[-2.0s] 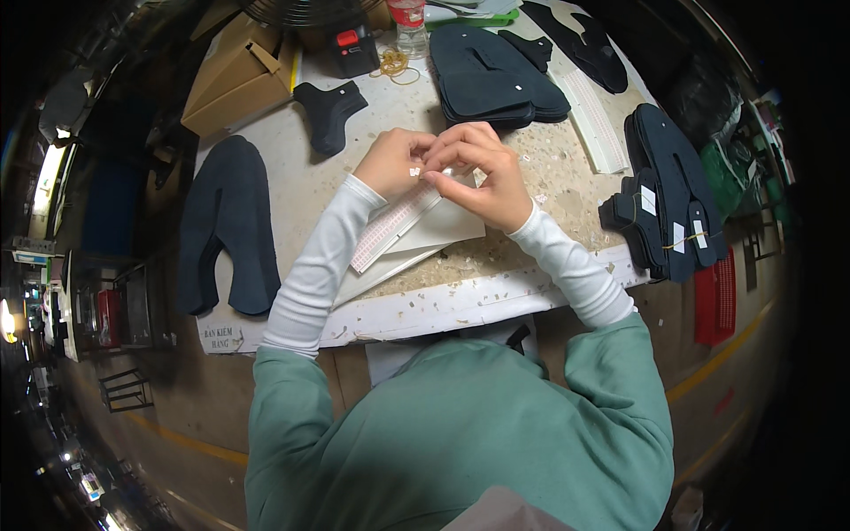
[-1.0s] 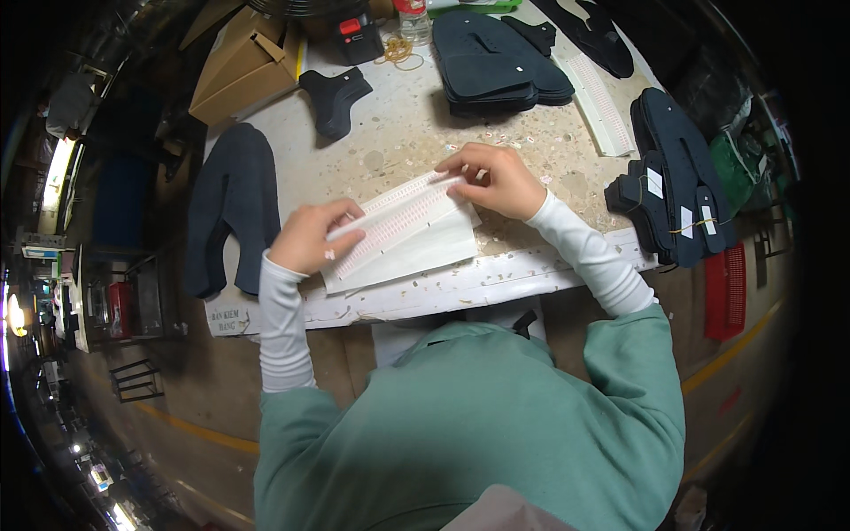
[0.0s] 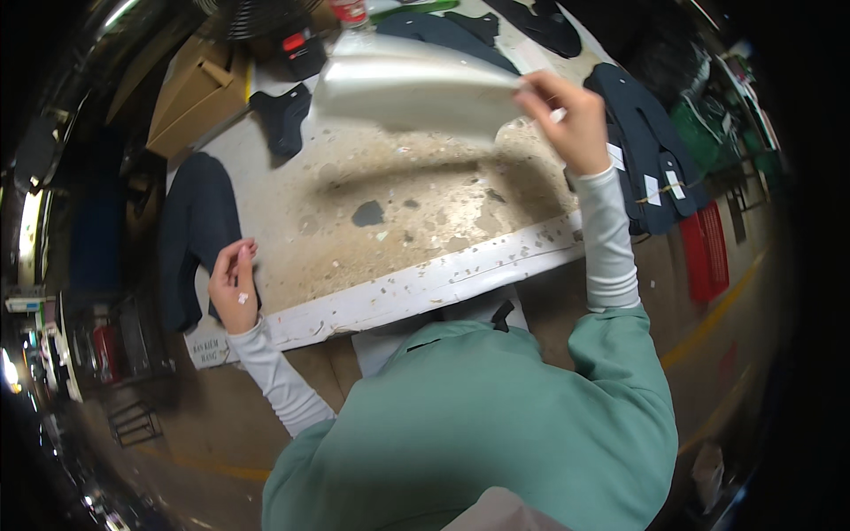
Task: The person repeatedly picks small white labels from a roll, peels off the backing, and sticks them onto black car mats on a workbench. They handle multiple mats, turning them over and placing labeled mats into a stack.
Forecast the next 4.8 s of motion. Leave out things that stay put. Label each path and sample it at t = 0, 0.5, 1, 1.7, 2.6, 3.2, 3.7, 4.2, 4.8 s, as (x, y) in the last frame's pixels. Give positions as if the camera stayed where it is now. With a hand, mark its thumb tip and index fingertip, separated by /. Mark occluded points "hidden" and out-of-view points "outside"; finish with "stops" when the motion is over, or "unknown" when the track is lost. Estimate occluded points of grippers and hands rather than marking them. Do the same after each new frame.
white label sheet with red print: (418, 86) (558, 88) (564, 86) (564, 86) (564, 86) (564, 86) (564, 86) (557, 89) (498, 118)
white label sheet with red print: (418, 117) (549, 108) (546, 91) (546, 91) (546, 91) (546, 91) (546, 91) (542, 99) (479, 145)
stack of small rounded black pieces: (436, 85) (436, 85) (436, 85) (436, 85) (434, 87) (447, 152) (373, 143) (222, 136) (249, 135)
left hand: (244, 248)/(248, 243) (256, 227)/(260, 220) (378, 136)/(364, 101) (377, 144)/(374, 125) (422, 90)/(393, 69) (434, 175)/(422, 123) (361, 149)/(341, 121) (212, 139)/(213, 145) (238, 136)/(234, 145)
right hand: (523, 98)/(521, 83) (593, 98)/(599, 88) (392, 175)/(382, 161) (407, 201)/(408, 191) (446, 146)/(451, 145) (476, 112)/(462, 99) (521, 114)/(533, 77) (588, 122)/(590, 110) (579, 115)/(573, 100)

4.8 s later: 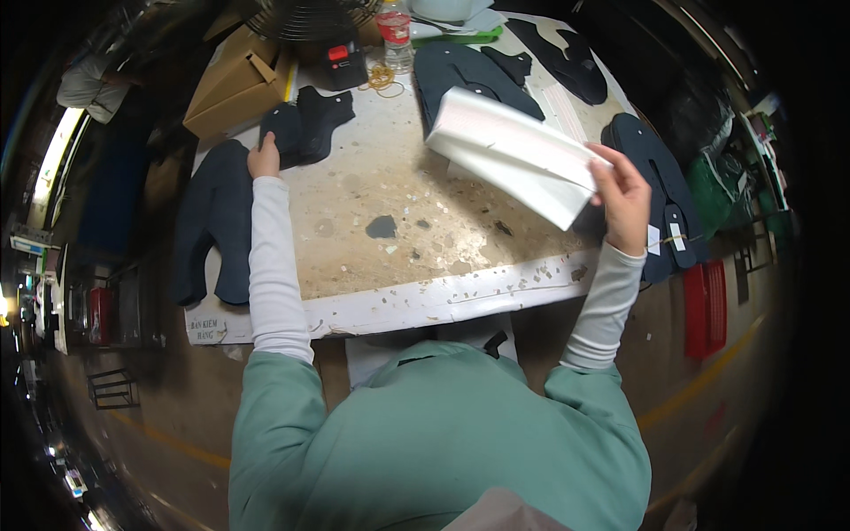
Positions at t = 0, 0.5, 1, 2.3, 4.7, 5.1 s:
white label sheet with red print: (515, 155) (446, 208) (444, 206) (445, 209) (472, 234) (441, 281)
white label sheet with red print: (494, 178) (564, 139) stops
stack of large U-shaped black pieces: (219, 203) (232, 205) (225, 206) (278, 255) (298, 234) (298, 234)
left hand: (271, 132)/(265, 139) (201, 151)/(181, 148) (195, 163)/(185, 188) (280, 207)/(269, 202) (257, 302)/(247, 215) (413, 273)/(407, 248)
right hand: (591, 160)/(588, 146) (527, 184)/(521, 169) (507, 206)/(506, 185) (507, 182)/(506, 152) (510, 198)/(507, 191) (459, 226)/(455, 216)

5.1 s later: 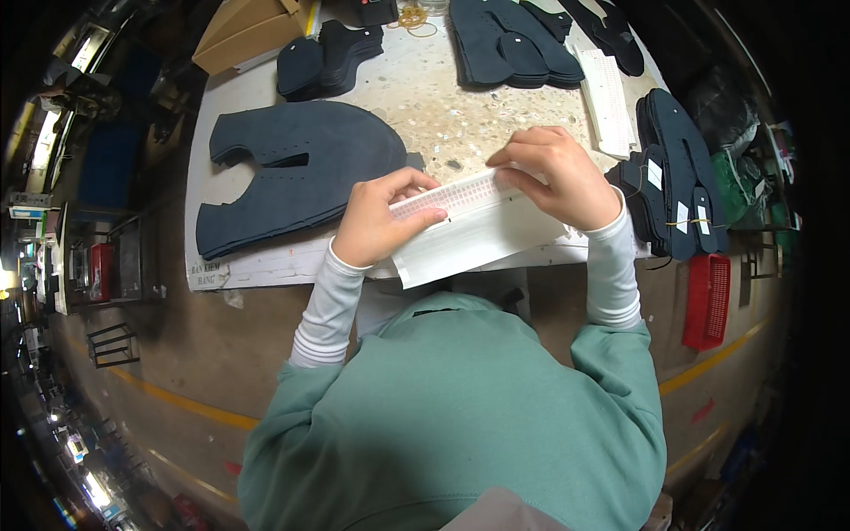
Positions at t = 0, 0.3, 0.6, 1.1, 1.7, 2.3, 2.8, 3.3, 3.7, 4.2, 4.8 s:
white label sheet with red print: (471, 226) (456, 233) (456, 237) (452, 245) (456, 243) (462, 238) (457, 235) (458, 239) (454, 240) (445, 223) (445, 223)
left hand: (443, 214)/(436, 188) (435, 208)/(431, 197) (434, 199)/(431, 196) (427, 198)/(429, 200) (436, 217)/(433, 209) (437, 212)/(434, 208) (409, 195)/(412, 197) (416, 200)/(419, 198) (414, 201)/(417, 199) (341, 196)/(343, 179) (338, 190)/(325, 157)
right hand: (497, 169)/(494, 158) (450, 196)/(442, 183) (450, 194)/(448, 181) (447, 193)/(452, 185) (448, 198)/(432, 171) (452, 196)/(441, 148) (449, 185)/(426, 148) (454, 186)/(425, 140) (442, 188)/(415, 131) (414, 143)/(409, 139) (364, 125)/(367, 119)

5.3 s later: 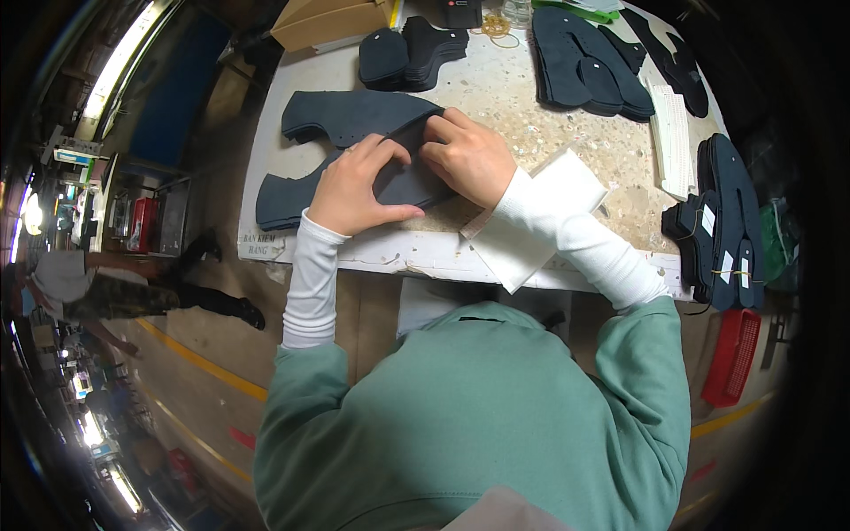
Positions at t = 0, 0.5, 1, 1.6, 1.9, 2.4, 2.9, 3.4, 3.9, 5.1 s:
stack of large U-shaped black pieces: (379, 129) (383, 146) (387, 131) (384, 128) (386, 130) (390, 151) (394, 153) (382, 134) stops
left hand: (417, 212)/(400, 162) (375, 160)/(402, 137) (389, 176)/(411, 162) (416, 189)/(425, 160) (424, 203)/(422, 157) (385, 160)/(403, 133) (379, 162)/(385, 142) (422, 202)/(409, 167) (407, 185)/(408, 156) (406, 183)/(402, 159)
right hand: (433, 158)/(433, 156) (440, 158)/(437, 145) (440, 152)/(437, 143) (439, 153)/(440, 143) (467, 118)/(468, 107) (439, 160)/(437, 148) (464, 142)/(463, 127) (453, 143)/(445, 129) (441, 153)/(440, 140) (470, 114)/(457, 97)

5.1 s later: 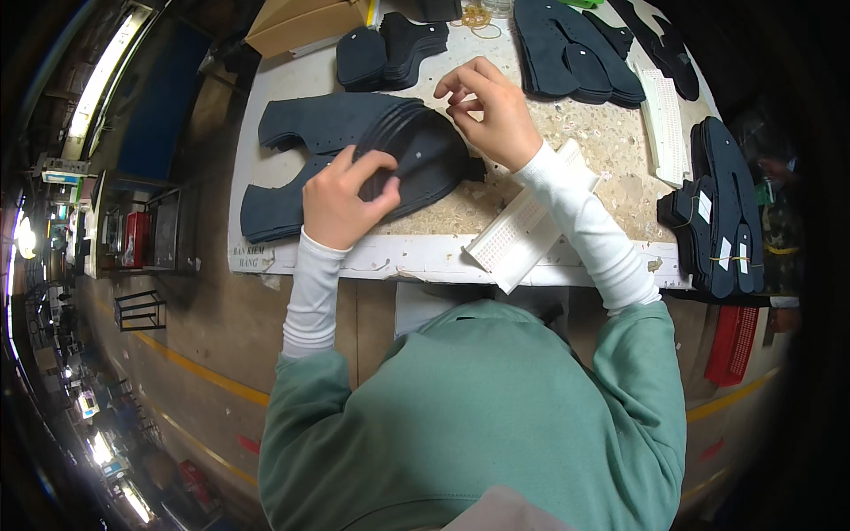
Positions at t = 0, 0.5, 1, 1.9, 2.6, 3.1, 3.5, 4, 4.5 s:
white label sheet with red print: (523, 230) (523, 230) (523, 230) (508, 218) (505, 222) (508, 228) stops
stack of large U-shaped black pieces: (369, 137) (367, 138) (362, 160) (380, 155) stops
left hand: (392, 187)/(386, 162) (406, 201)/(392, 167) (280, 154)/(270, 146) (453, 198)/(457, 183) (436, 185)/(447, 184) (443, 186)/(454, 185) (446, 187)/(456, 183) stops
right hand: (454, 110)/(439, 94) (428, 149)/(419, 143) (494, 135)/(486, 127) (489, 182)/(484, 171) (474, 180)/(480, 169) (476, 185)/(464, 155) (478, 183)/(467, 125) (480, 183)/(462, 114) (477, 190)/(474, 108)

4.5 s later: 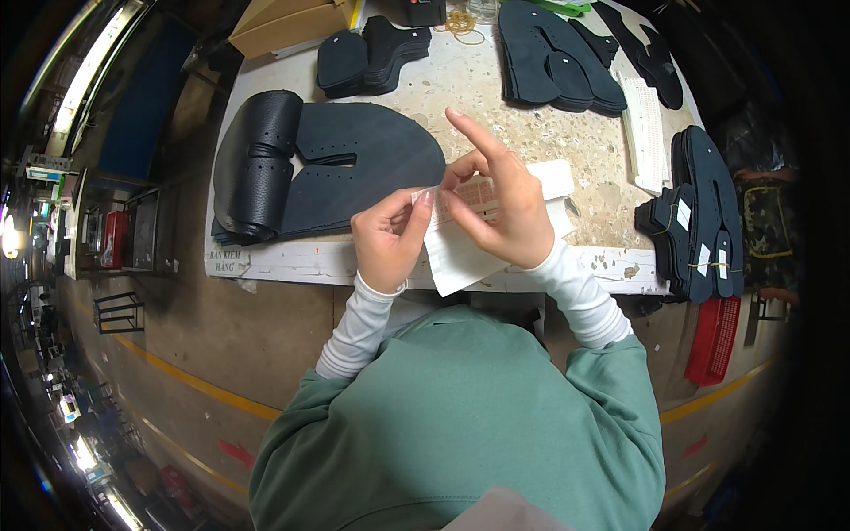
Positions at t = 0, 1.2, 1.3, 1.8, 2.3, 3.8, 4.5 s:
white label sheet with red print: (478, 244) (503, 257) (503, 257) (503, 195) stops
stack of large U-shaped black pieces: (357, 161) (357, 161) (357, 161) (357, 161) (342, 141) (330, 147) (333, 149)
left hand: (425, 197)/(430, 193) (430, 201)/(448, 209) (430, 202)/(449, 211) (423, 207)/(424, 189) (405, 199)/(390, 164) (406, 205)/(389, 159) (395, 202)/(388, 160)
right hand: (453, 197)/(452, 116) (452, 201)/(413, 160) (450, 198)/(413, 162) (450, 149)/(432, 131) (407, 150)/(407, 144) (415, 167)/(408, 154) (422, 143)/(415, 134)

